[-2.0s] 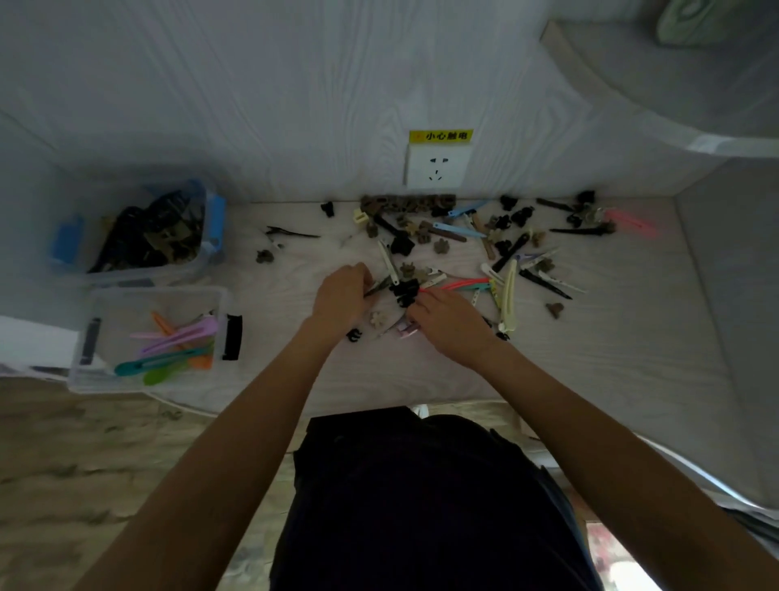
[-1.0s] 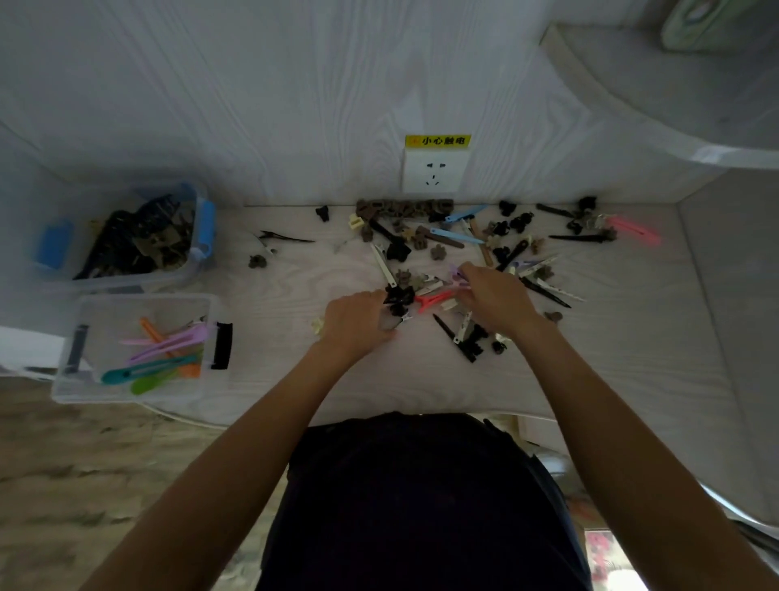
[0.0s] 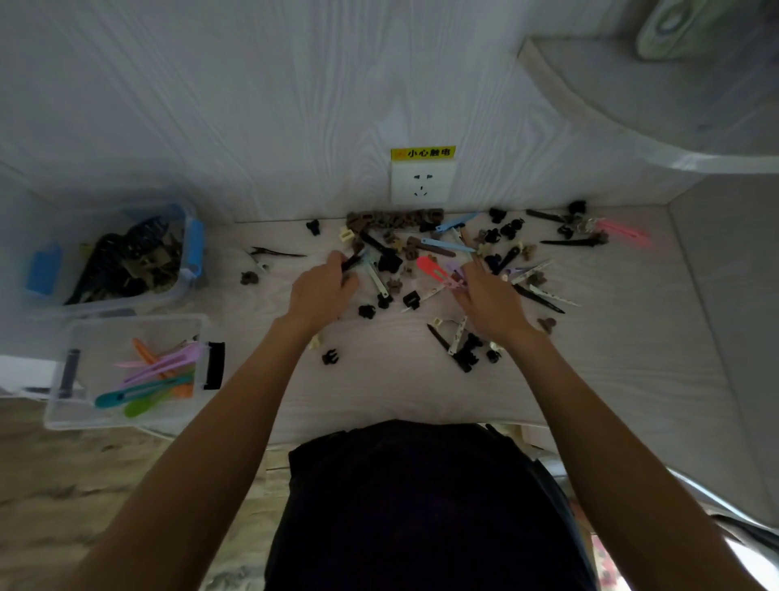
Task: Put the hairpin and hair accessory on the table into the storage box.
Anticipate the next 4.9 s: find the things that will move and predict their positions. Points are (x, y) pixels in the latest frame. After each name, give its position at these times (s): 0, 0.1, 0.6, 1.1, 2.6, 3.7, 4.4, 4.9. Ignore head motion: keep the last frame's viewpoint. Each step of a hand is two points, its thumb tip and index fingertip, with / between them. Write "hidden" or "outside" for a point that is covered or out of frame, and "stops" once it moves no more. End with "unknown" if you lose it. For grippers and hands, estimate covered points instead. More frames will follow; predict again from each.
coral red long hair clip: (432, 269) (422, 284) (415, 273) (443, 256) (121, 366) (136, 347) stops
lilac thin hair clip: (455, 279) (443, 272) hidden hidden (160, 344) (149, 366) stops
small dark and pale hairpins: (354, 260) (376, 263) (371, 275) (362, 264) (55, 394) hidden hidden hidden
left hand: (354, 270)/(344, 264) (371, 273)/(360, 258) (377, 280)/(369, 265) (359, 271)/(349, 277) (71, 398)/(66, 373) (325, 340)/(338, 312) (372, 294)/(378, 284) (421, 294)/(421, 285)
right hand: (452, 283)/(460, 278) (446, 288)/(449, 280) (429, 281)/(440, 267) (456, 267)/(460, 269) (140, 373)/(133, 342) (434, 374)/(429, 353) (472, 322)/(470, 317) (444, 361)/(456, 356)

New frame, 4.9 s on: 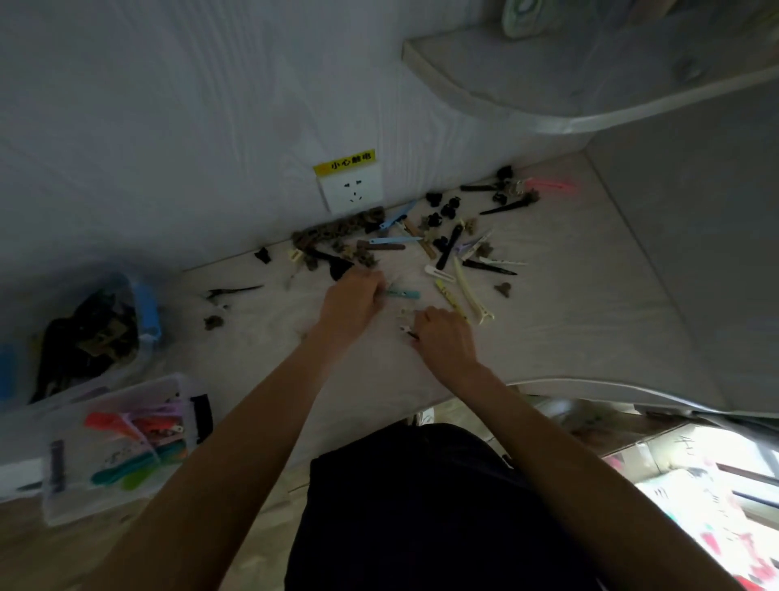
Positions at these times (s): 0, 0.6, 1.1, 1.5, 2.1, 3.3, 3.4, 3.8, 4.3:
cream long hair clips: (470, 290) (459, 282) (446, 287) (456, 268) (453, 276) (298, 333) (260, 344) (116, 388) hidden
small teal hair clip: (402, 294) (398, 296) (402, 282) (409, 268) (431, 305) (149, 407) hidden hidden hidden
left hand: (382, 296)/(380, 287) (383, 294)/(386, 280) (384, 285)/(390, 273) (391, 276)/(392, 264) (424, 300)/(420, 287) (143, 420)/(140, 407) (155, 432)/(147, 412) (112, 461)/(118, 441) (96, 428)/(109, 412)
right hand: (419, 351)/(429, 344) (474, 280)/(479, 269) (458, 287)/(470, 279) (458, 289)/(465, 273) (450, 290)/(468, 276) (264, 333)/(281, 340) (218, 348)/(239, 353) (100, 417)/(98, 400) (171, 403)/(166, 386)

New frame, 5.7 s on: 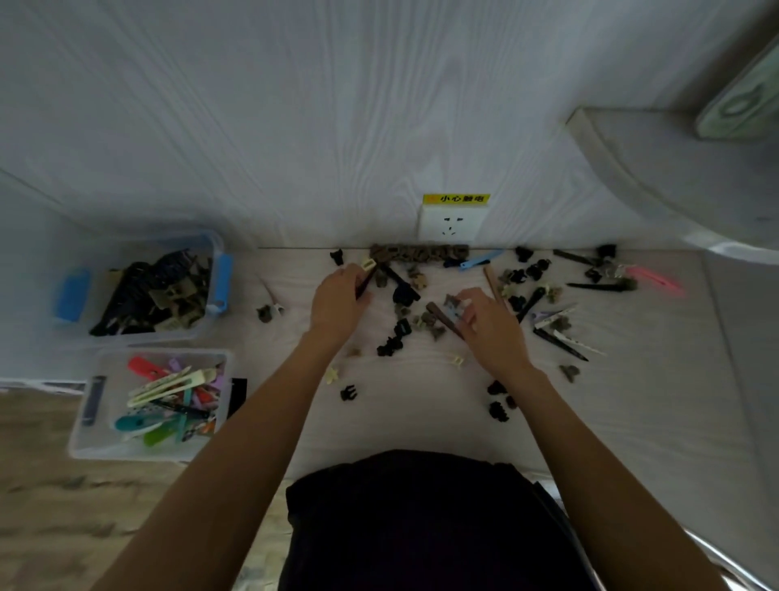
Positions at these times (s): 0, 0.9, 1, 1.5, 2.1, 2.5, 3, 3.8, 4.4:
thin black pointed hair clip: (365, 281) (334, 300) (350, 305) (341, 301) (383, 305) (361, 306) (348, 273) (445, 252) (337, 298)
light blue hair clip: (455, 306) (422, 261) (449, 249) (472, 258) (491, 270) (475, 267) (479, 283) (488, 311) (397, 267)
blue pointed hair clip: (481, 260) (481, 260) (480, 260) (476, 260) (492, 269) (475, 266) (480, 283) (490, 310) (398, 266)
left hand: (368, 290)/(361, 279) (328, 303)/(326, 297) (343, 309)/(343, 301) (342, 306)/(340, 294) (377, 309)/(375, 304) (356, 310)/(351, 301) (340, 281)/(336, 280) (438, 254)/(427, 251) (332, 304)/(322, 312)
right hand: (458, 318)/(457, 299) (422, 266)/(428, 262) (453, 256)/(456, 251) (470, 262)/(476, 258) (489, 281)/(502, 274) (469, 274)/(479, 264) (473, 292)/(480, 294) (481, 314)/(496, 317) (413, 276)/(414, 261)

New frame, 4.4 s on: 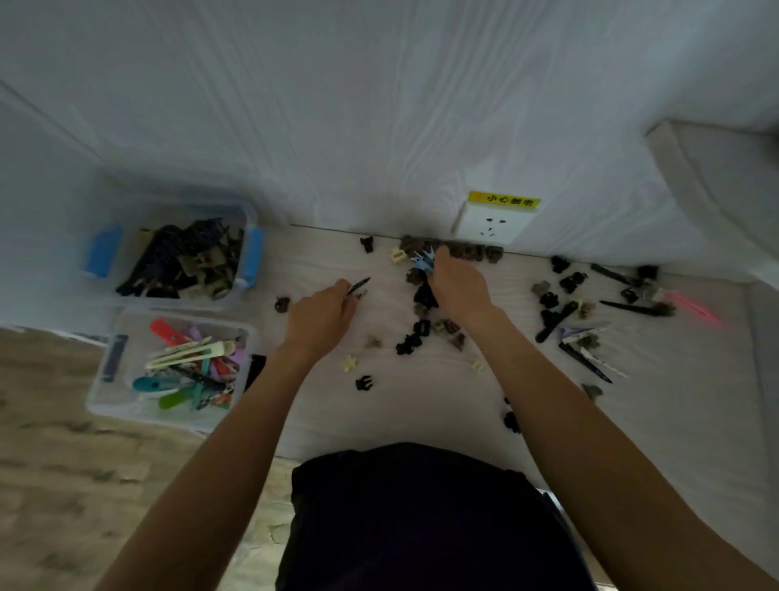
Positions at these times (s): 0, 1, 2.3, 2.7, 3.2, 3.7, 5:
thin black pointed hair clip: (358, 286) (221, 332) hidden hidden hidden hidden hidden
light blue hair clip: (422, 261) (380, 299) hidden hidden hidden hidden hidden
blue pointed hair clip: (424, 261) (378, 303) hidden hidden hidden hidden hidden
long black hair clip: (556, 322) (556, 322) (556, 322) (556, 322) (555, 318) (563, 332) (573, 336)
black pointed hair clip: (584, 362) (584, 362) (584, 362) (584, 362) (558, 367) (629, 330) (636, 349)
black tapered hair clip: (632, 307) (632, 307) (632, 307) (632, 307) (632, 307) (632, 307) (642, 352)
left hand: (353, 293)/(341, 299) (212, 342)/(217, 326) (233, 372)/(249, 352) (483, 378)/(491, 341) (544, 326)/(545, 304) (536, 335)/(555, 316) (554, 342)/(548, 342)
right hand: (438, 272)/(441, 257) (359, 309)/(375, 317) (325, 396)/(334, 372) (546, 425)/(562, 396) (574, 368)/(572, 358) (656, 340)/(647, 331) (650, 371)/(643, 363)

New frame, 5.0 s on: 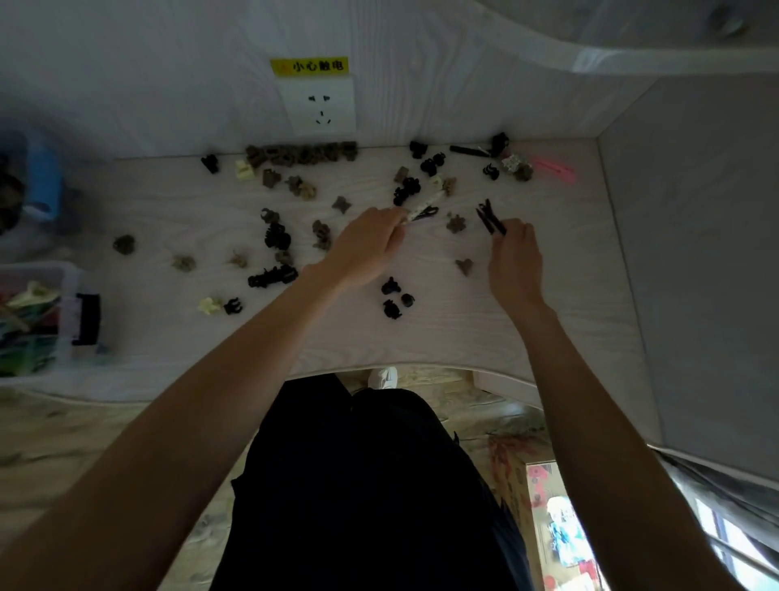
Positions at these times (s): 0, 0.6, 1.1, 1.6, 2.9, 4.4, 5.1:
pink long hair clip: (553, 168) (553, 168) hidden hidden hidden (321, 196) (195, 209)
long black hair clip: (422, 213) (65, 294) hidden hidden hidden hidden hidden
black pointed hair clip: (489, 217) (195, 277) hidden hidden hidden hidden hidden
black tapered hair clip: (493, 217) (209, 272) hidden hidden hidden hidden hidden
bunch of small black and brown claw clips: (273, 277) (273, 277) (273, 277) (273, 277) (273, 277) (250, 263) (176, 263)
left hand: (403, 222)/(405, 227) (32, 320)/(55, 289) outside outside (392, 272)/(376, 225) (288, 209)/(278, 202) (151, 237)/(159, 213)
right hand: (504, 235)/(502, 231) (229, 283)/(211, 279) outside outside (464, 163)/(471, 145) (316, 209)/(318, 203) (295, 223)/(320, 219)

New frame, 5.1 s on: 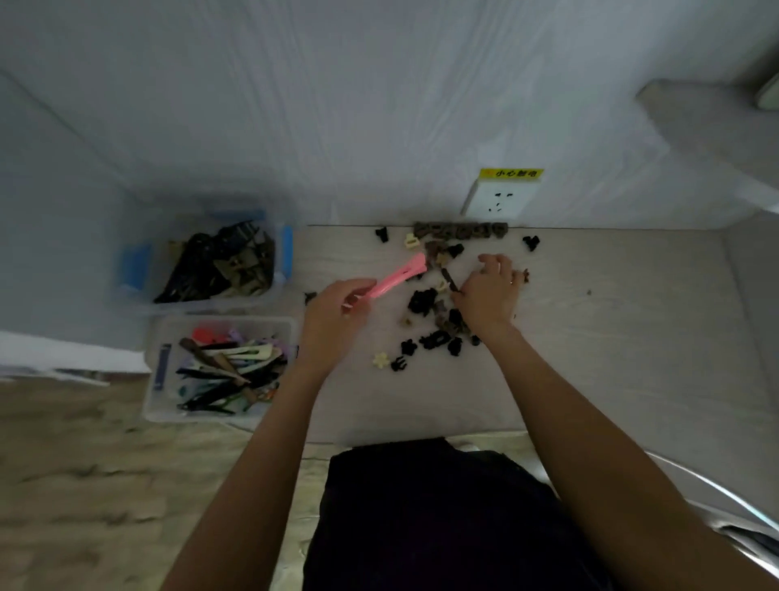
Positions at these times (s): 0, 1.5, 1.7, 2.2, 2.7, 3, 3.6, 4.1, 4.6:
pink long hair clip: (397, 278) (212, 340) stops
bunch of small black and brown claw clips: (433, 339) (433, 339) (433, 339) (404, 332) (389, 325) (386, 315) (198, 266) hidden hidden
left hand: (367, 300)/(375, 280) (361, 325)/(335, 284) (351, 314)/(329, 288) (384, 343)/(364, 271) (397, 343)/(387, 307) (396, 324)/(388, 293) (228, 272)/(222, 247) (285, 269)/(290, 252) (420, 320)/(417, 264)
right hand: (456, 289)/(474, 285) (437, 349)/(467, 299) (429, 347)/(460, 293) (417, 360)/(440, 311) (385, 340)/(400, 306) (390, 326)/(398, 304) (248, 272)/(232, 251) (347, 274)/(340, 260) (434, 331)/(450, 283)

